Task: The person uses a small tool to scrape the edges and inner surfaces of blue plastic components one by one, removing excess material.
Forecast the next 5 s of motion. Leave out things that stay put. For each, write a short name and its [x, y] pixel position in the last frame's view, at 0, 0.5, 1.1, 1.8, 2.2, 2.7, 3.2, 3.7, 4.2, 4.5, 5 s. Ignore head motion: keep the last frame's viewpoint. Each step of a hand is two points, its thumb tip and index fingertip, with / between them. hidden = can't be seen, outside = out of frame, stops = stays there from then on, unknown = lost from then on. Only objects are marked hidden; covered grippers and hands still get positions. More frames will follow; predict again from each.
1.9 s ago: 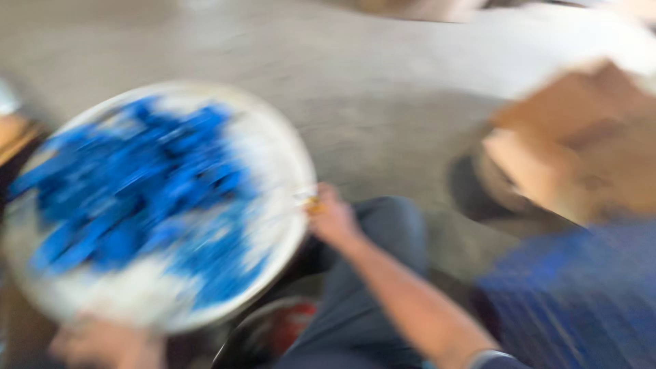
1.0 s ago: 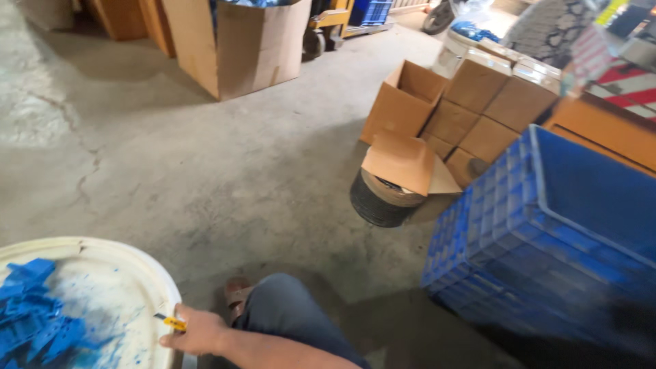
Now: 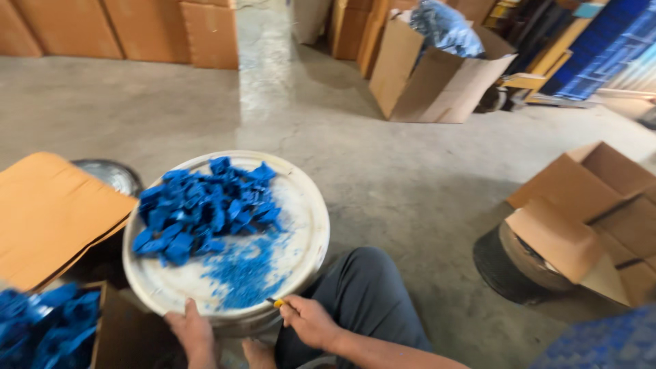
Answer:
white lidded bucket: [227, 236] [163, 274] [163, 274] [189, 290] [193, 298] [207, 312] [224, 323] stops
yellow utility knife: [281, 304] outside [254, 361] [267, 358] [263, 356] outside outside [282, 365] [265, 337] [263, 340] [239, 353]
blue plastic component: hidden hidden [141, 336] [141, 336] [141, 336] [141, 336] [141, 336] [146, 342] [181, 338] [176, 349] [145, 363]
left hand: [181, 306]/[173, 306] [237, 364]/[230, 363] outside outside outside outside outside/[189, 365] [189, 362]/[186, 362] outside/[229, 363] [222, 358]/[226, 348] [207, 352]/[212, 343]
right hand: [279, 310]/[274, 308] outside outside/[245, 361] [267, 366]/[267, 356] [267, 363]/[273, 358] outside outside outside [255, 347]/[255, 346] [251, 351]/[254, 345] [241, 355]/[237, 350]

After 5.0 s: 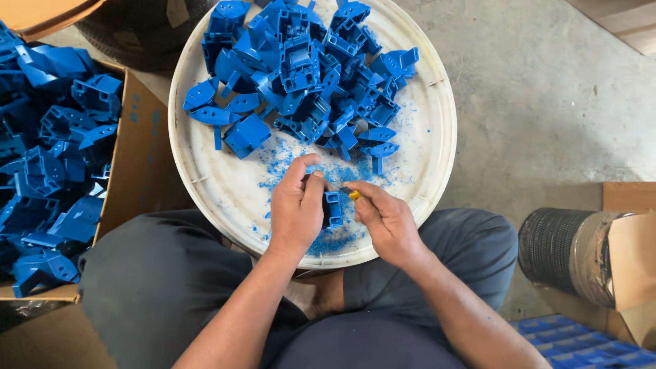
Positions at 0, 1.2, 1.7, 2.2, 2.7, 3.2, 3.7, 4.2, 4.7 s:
yellow utility knife: [354, 195] [349, 207] [348, 207] [347, 209] [345, 214] [343, 227] [343, 220] [343, 226] [341, 225]
blue plastic component: [330, 207] [327, 215] stops
left hand: [319, 173]/[322, 162] [320, 184]/[323, 172] [319, 185]/[321, 173] stops
right hand: [360, 202]/[348, 187] [322, 248]/[343, 207] [322, 250]/[345, 211] [321, 250]/[352, 219] [320, 250]/[349, 222] [317, 246]/[349, 233] stops

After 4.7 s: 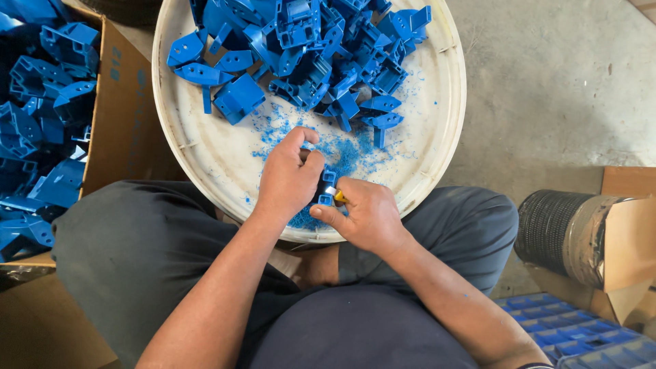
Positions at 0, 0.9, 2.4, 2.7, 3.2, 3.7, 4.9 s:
yellow utility knife: [339, 197] [341, 202] [350, 169] [347, 176] [344, 190] [346, 168] [342, 161]
blue plastic component: [325, 187] [324, 182] [324, 173] [323, 175] [322, 173] [324, 168] [319, 159]
left hand: [317, 155]/[317, 142] [313, 149]/[311, 140] [314, 139]/[318, 159] [316, 141]/[319, 160] [311, 137]/[309, 165] [311, 139]/[312, 165] [316, 145]/[316, 145]
right hand: [311, 215]/[348, 207] [316, 206]/[350, 210] [320, 191]/[351, 180] [320, 190]/[349, 183] [322, 193]/[348, 199] [319, 186]/[349, 175] [344, 165]/[341, 160]

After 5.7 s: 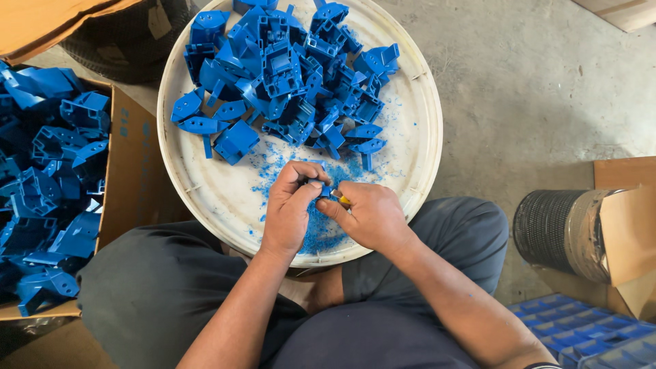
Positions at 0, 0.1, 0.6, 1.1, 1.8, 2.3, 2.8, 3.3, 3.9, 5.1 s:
yellow utility knife: [343, 201] [344, 200] [345, 198] [339, 196] [335, 202] [335, 205] [334, 208] [333, 207] [330, 211] [338, 202]
blue plastic component: [322, 192] [322, 191] [319, 192] [317, 203] [318, 205] [319, 204] [317, 202] [316, 200] [314, 199] [310, 191]
left hand: [316, 188]/[315, 179] [316, 188]/[314, 179] [312, 173]/[314, 176] [313, 171]/[316, 187] [317, 172]/[318, 191] [317, 172]/[316, 192] [314, 170]/[314, 190] [312, 169]/[313, 189] [308, 167]/[310, 186] [285, 167]/[291, 172]
right hand: [319, 207]/[346, 206] [320, 205]/[345, 206] [319, 214]/[344, 202] [311, 242]/[337, 199] [309, 238]/[336, 202] [310, 234]/[338, 207] [307, 232]/[336, 210] [304, 230]/[333, 207] [303, 231]/[334, 214] [311, 216]/[338, 211]

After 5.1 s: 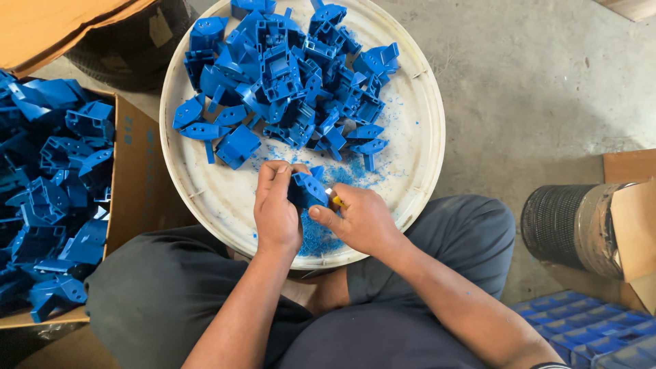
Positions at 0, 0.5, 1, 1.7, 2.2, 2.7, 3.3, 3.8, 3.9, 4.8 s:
yellow utility knife: [337, 201] [335, 206] [348, 197] [343, 182] [333, 184] [349, 210] [337, 201] stops
blue plastic component: [309, 191] [308, 189] [309, 185] [313, 196] [315, 202] [313, 192] stops
left hand: [283, 167]/[290, 171] [282, 167]/[290, 171] [281, 165]/[293, 171] [298, 166]/[307, 179] [307, 169]/[311, 182] [297, 162]/[301, 180] [305, 164]/[301, 179] [309, 165]/[301, 182] stops
right hand: [310, 215]/[338, 210] [312, 207]/[334, 215] [319, 209]/[331, 188] [344, 182]/[344, 184] [329, 186]/[339, 186] [329, 221]/[336, 204] [313, 221]/[332, 200] stops

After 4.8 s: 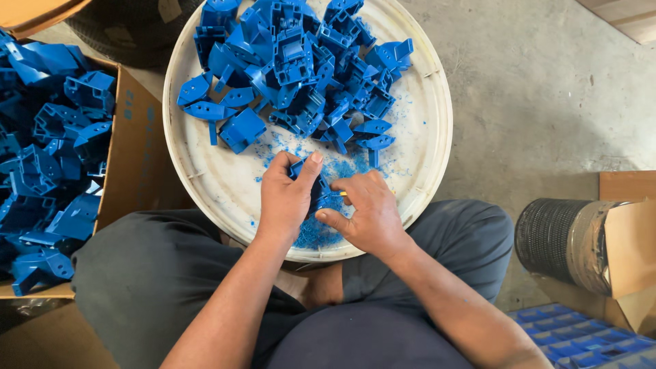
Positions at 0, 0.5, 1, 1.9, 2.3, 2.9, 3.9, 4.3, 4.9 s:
blue plastic component: [314, 184] [318, 188] [320, 189] [319, 192] [319, 190] [319, 185] [320, 198] stops
left hand: [317, 155]/[305, 176] [324, 160]/[308, 181] [330, 165]/[311, 184] [325, 162]/[318, 173] [322, 160]/[315, 170] [316, 155]/[311, 164] [319, 166]/[316, 165] stops
right hand: [316, 216]/[335, 188] [315, 221]/[339, 195] [315, 224]/[344, 205] [312, 227]/[345, 209] [312, 224]/[341, 205] [322, 209]/[340, 203] [318, 228]/[336, 192] [307, 237]/[336, 197] [308, 237]/[337, 197]

